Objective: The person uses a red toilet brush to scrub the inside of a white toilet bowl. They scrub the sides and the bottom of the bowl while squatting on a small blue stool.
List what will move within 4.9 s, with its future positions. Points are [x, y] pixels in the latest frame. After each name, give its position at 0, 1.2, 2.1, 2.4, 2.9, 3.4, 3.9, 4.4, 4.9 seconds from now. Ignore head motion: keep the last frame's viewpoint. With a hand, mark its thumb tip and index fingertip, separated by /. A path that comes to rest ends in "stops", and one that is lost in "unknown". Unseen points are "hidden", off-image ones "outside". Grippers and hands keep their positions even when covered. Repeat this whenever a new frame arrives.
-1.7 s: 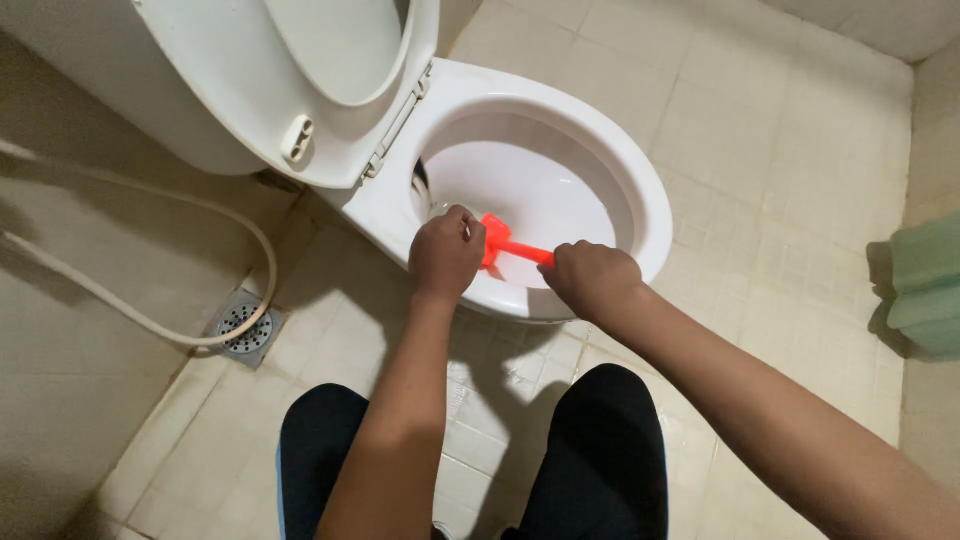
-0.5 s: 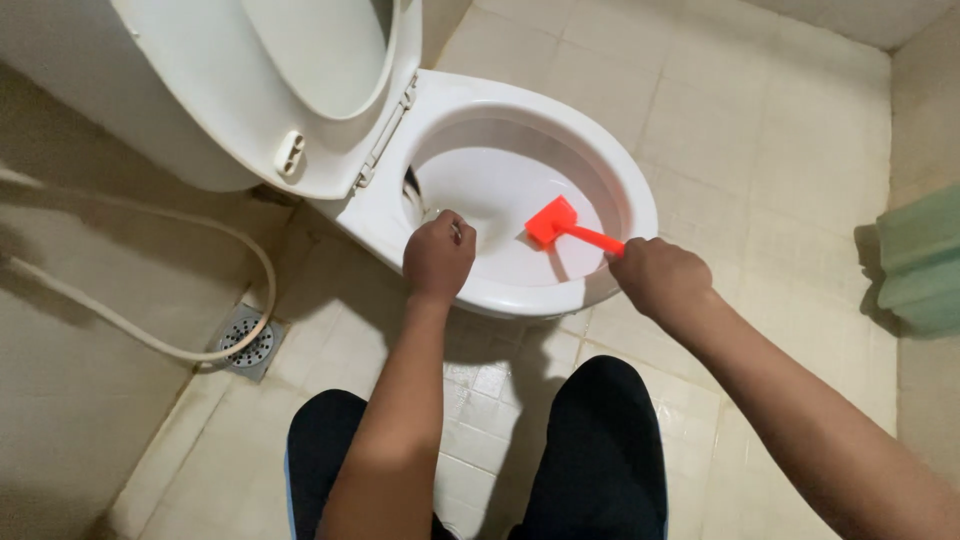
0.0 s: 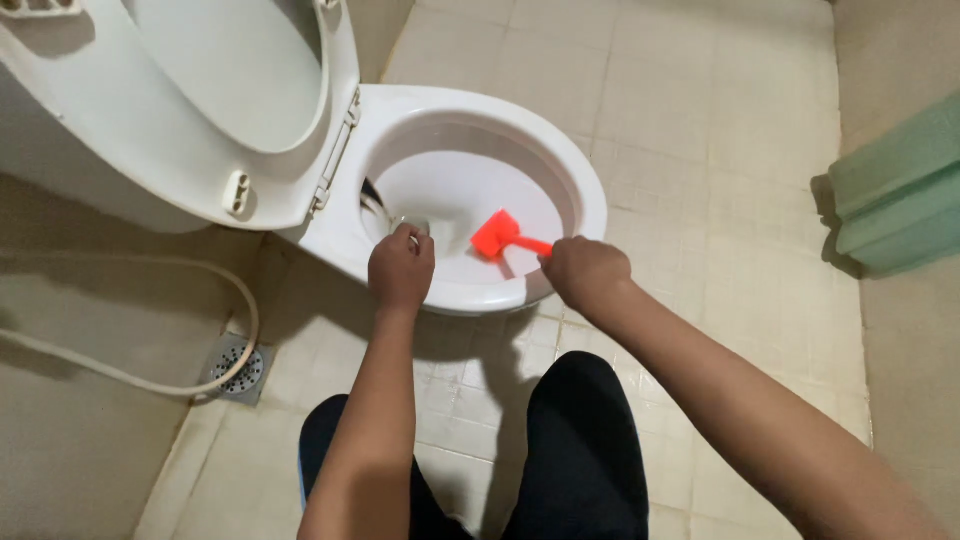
left hand: [422, 234]/[420, 241] [441, 248]/[434, 249] [418, 235]/[417, 243] [416, 237]/[415, 246] stops
right hand: [551, 255]/[571, 266] [539, 262]/[567, 273] [516, 218]/[537, 218] [546, 206]/[568, 208] [508, 211]/[532, 212] [491, 259]/[521, 265] [512, 283]/[548, 294] [536, 293]/[568, 307] [500, 280]/[529, 288]

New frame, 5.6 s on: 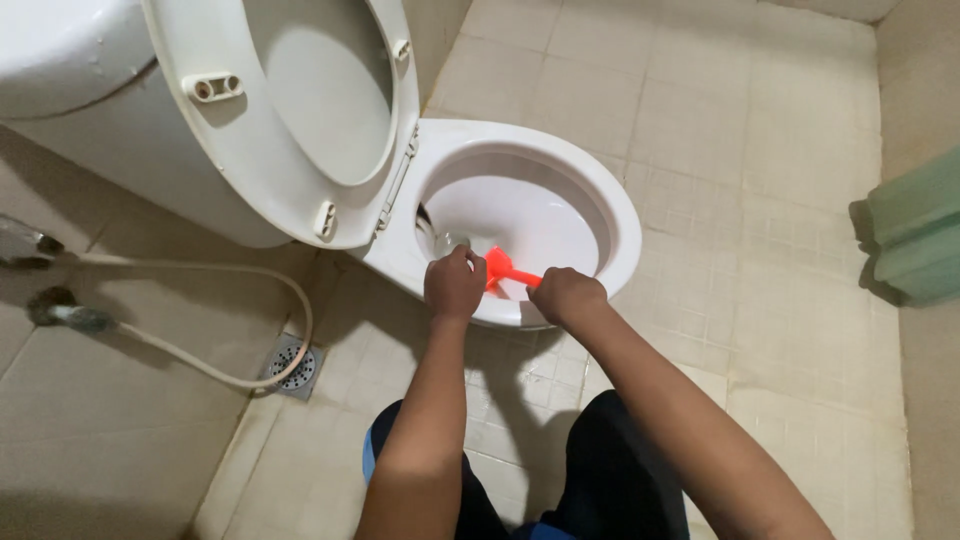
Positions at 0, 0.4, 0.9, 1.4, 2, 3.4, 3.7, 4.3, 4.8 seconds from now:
right hand: [532, 285]/[552, 292] [560, 275]/[582, 279] [546, 290]/[569, 297] [559, 280]/[587, 287] [546, 266]/[571, 271] [565, 275]/[607, 293] [526, 273]/[562, 293] [570, 260]/[597, 264] [576, 223]/[598, 222]

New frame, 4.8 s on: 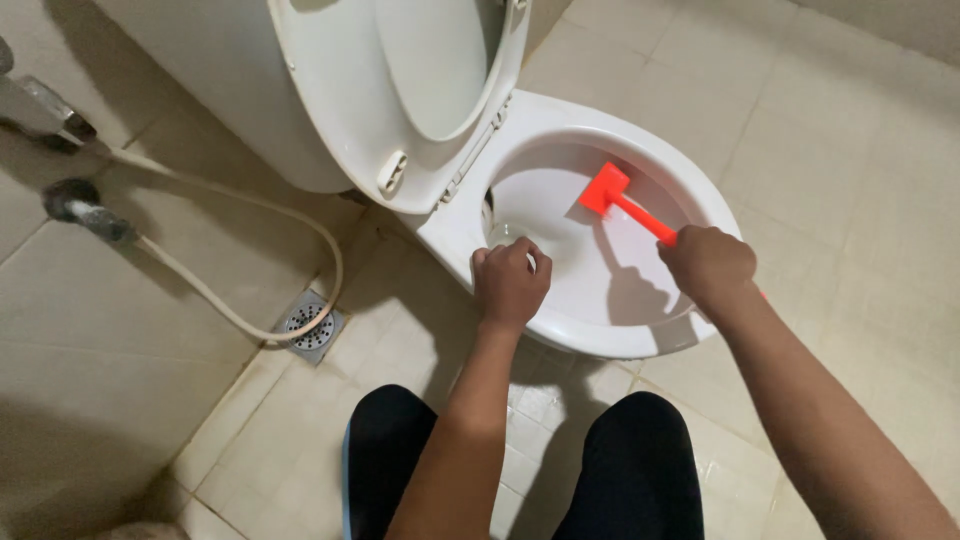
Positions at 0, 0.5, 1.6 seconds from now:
right hand: [662, 251]/[685, 255] [648, 239]/[667, 241] [652, 286]/[660, 295]

